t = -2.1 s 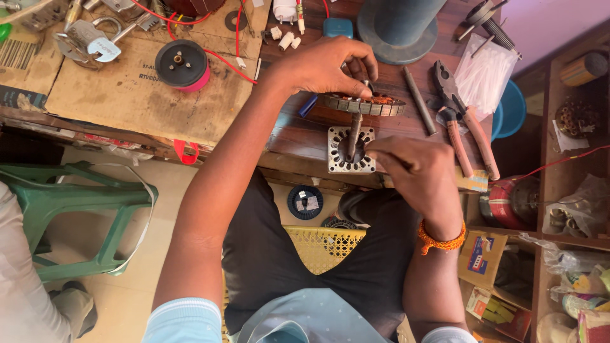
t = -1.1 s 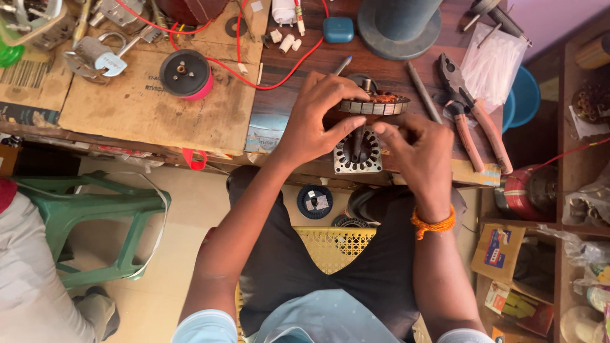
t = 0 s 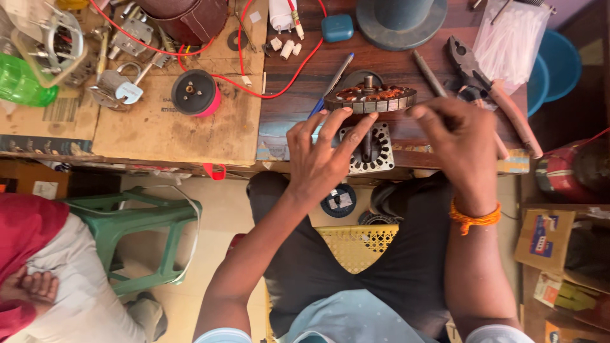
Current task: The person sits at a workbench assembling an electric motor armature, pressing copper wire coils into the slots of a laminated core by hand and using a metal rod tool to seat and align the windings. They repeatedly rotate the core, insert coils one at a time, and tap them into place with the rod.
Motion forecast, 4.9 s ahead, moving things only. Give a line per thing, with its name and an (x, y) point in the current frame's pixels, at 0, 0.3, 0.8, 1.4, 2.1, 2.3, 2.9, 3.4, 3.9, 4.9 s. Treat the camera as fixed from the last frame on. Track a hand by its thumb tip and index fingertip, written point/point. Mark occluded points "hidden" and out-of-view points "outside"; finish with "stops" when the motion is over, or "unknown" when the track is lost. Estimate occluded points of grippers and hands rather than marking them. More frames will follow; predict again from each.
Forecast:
left hand: (339, 134)/(372, 116) (356, 142)/(371, 120) (352, 123)/(361, 77) (374, 117)/(370, 94) (359, 129)/(386, 115) (367, 126)/(384, 113) (382, 134)/(389, 123) (382, 117)/(357, 113) (386, 125)/(386, 117) (386, 120)/(406, 68)
right hand: (415, 109)/(417, 109) (421, 100)/(420, 106) (417, 102)/(415, 104) (389, 130)/(395, 122) (384, 133)/(386, 131) (403, 141)/(399, 134) (415, 145)/(413, 138) (386, 81)/(390, 74) (383, 49)/(392, 42) (396, 136)/(397, 127)

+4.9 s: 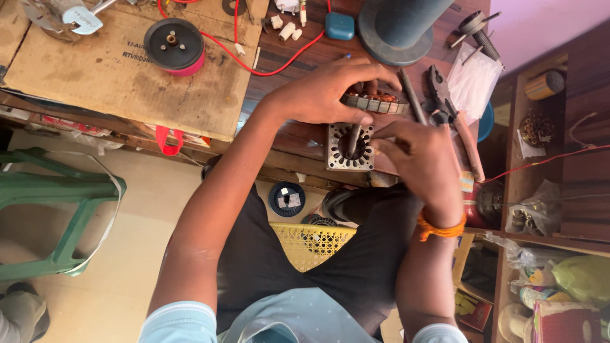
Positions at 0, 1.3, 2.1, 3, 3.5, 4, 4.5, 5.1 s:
round copper-wound motor core on shaft: (370, 103) (367, 99) (369, 102) (356, 95) (360, 97) (376, 102) (368, 104) (365, 98)
left hand: (370, 126)/(399, 82) (368, 125)/(361, 122) (371, 122)/(395, 52) (364, 128)/(352, 126) (361, 127)/(350, 128) (366, 112)/(396, 62) (367, 121)/(388, 89) (362, 132)/(375, 121)
right hand: (375, 143)/(377, 136) (384, 59)/(390, 53) (372, 135)/(372, 126) (379, 102)/(383, 91) (381, 84)/(383, 81) (408, 64)/(417, 65) (393, 121)/(396, 113) (374, 148)/(374, 139)

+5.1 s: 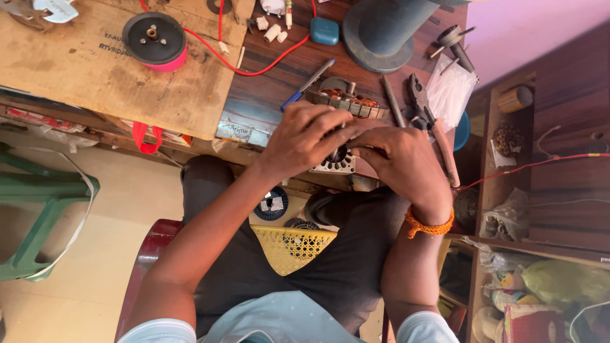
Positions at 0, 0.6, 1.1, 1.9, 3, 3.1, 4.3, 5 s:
left hand: (345, 136)/(358, 125) (349, 128)/(344, 123) (347, 123)/(340, 119) (353, 124)/(369, 93) (352, 134)/(343, 130) (355, 132)/(346, 128) (357, 121)/(374, 75) (355, 128)/(375, 70)
right hand: (357, 152)/(356, 144) (364, 91)/(367, 83) (374, 69)/(378, 67) (371, 128)/(376, 125) (378, 122)/(382, 113) (362, 100)/(370, 92) (386, 94)/(389, 94) (363, 128)/(372, 123)

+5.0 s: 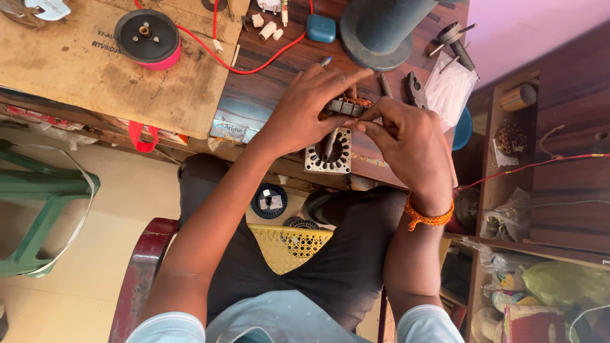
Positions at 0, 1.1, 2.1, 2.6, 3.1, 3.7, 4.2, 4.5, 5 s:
round copper-wound motor core on shaft: (345, 106) (353, 115) (356, 113) (342, 113) (337, 107) (344, 105) (342, 102) (336, 100) (345, 105)
left hand: (352, 126)/(372, 68) (339, 128)/(371, 91) (360, 105)/(362, 96) (348, 108)/(347, 98) (344, 104)/(354, 97) (331, 142)/(354, 131) (343, 128)/(336, 126) (343, 124)/(335, 125) (354, 135)/(347, 130)
right hand: (360, 127)/(369, 121) (344, 147)/(340, 137) (379, 119)/(383, 115) (357, 140)/(357, 130) (355, 140)/(352, 130) (350, 155)/(355, 147) (370, 132)/(368, 123) (353, 94)/(357, 83) (370, 86)/(373, 84)

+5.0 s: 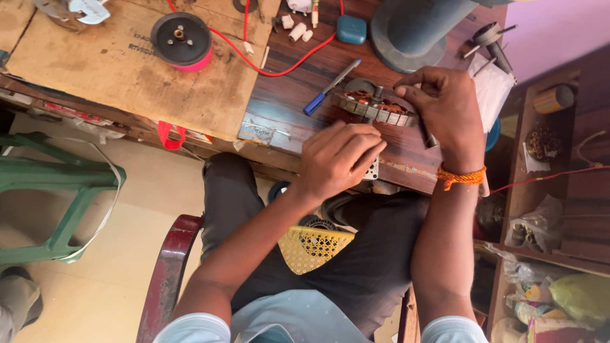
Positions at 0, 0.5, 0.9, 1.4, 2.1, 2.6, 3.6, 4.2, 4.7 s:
round copper-wound motor core on shaft: (375, 109) (376, 113) (382, 115) (373, 108) (371, 108) (386, 115) (375, 112) stops
left hand: (382, 139)/(376, 134) (380, 133)/(398, 61) (376, 130)/(399, 100) (366, 144)/(369, 136) (367, 129)/(358, 127) (380, 123)/(411, 84) (381, 132)/(390, 79) (377, 129)/(389, 81) (365, 145)/(379, 133)
right hand: (399, 88)/(401, 86) (409, 120)/(411, 114) (383, 146)/(378, 138) (388, 157)/(386, 145) (390, 86)/(392, 83) (413, 91)/(416, 91) (403, 124)/(410, 114) (392, 143)/(390, 138) (377, 165)/(375, 153)

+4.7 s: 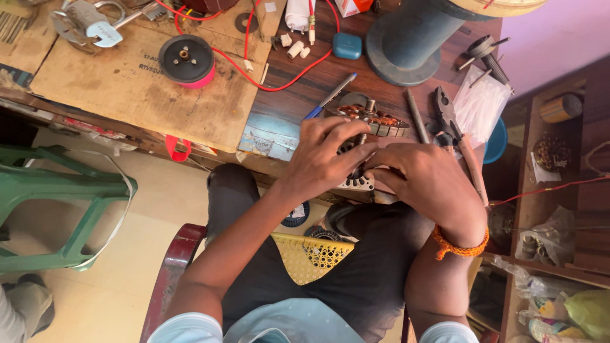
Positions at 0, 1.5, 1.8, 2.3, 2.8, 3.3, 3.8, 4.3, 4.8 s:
round copper-wound motor core on shaft: (374, 122) (372, 122) (368, 122) (368, 122) (360, 119) (360, 120) (363, 120) (380, 124) (372, 125)
left hand: (363, 156)/(376, 144) (374, 137)/(379, 63) (375, 143)/(384, 70) (362, 157)/(368, 146) (363, 143)/(353, 140) (360, 146)/(349, 148) (358, 138)/(353, 141) (374, 134)/(398, 94) (375, 144)/(390, 82)
right hand: (375, 176)/(373, 164) (423, 98)/(427, 97) (387, 159)/(387, 149) (365, 181)/(366, 166) (387, 110)/(387, 101) (376, 107)/(375, 101) (382, 100)/(380, 94) (407, 93)/(406, 88) (394, 144)/(393, 133)

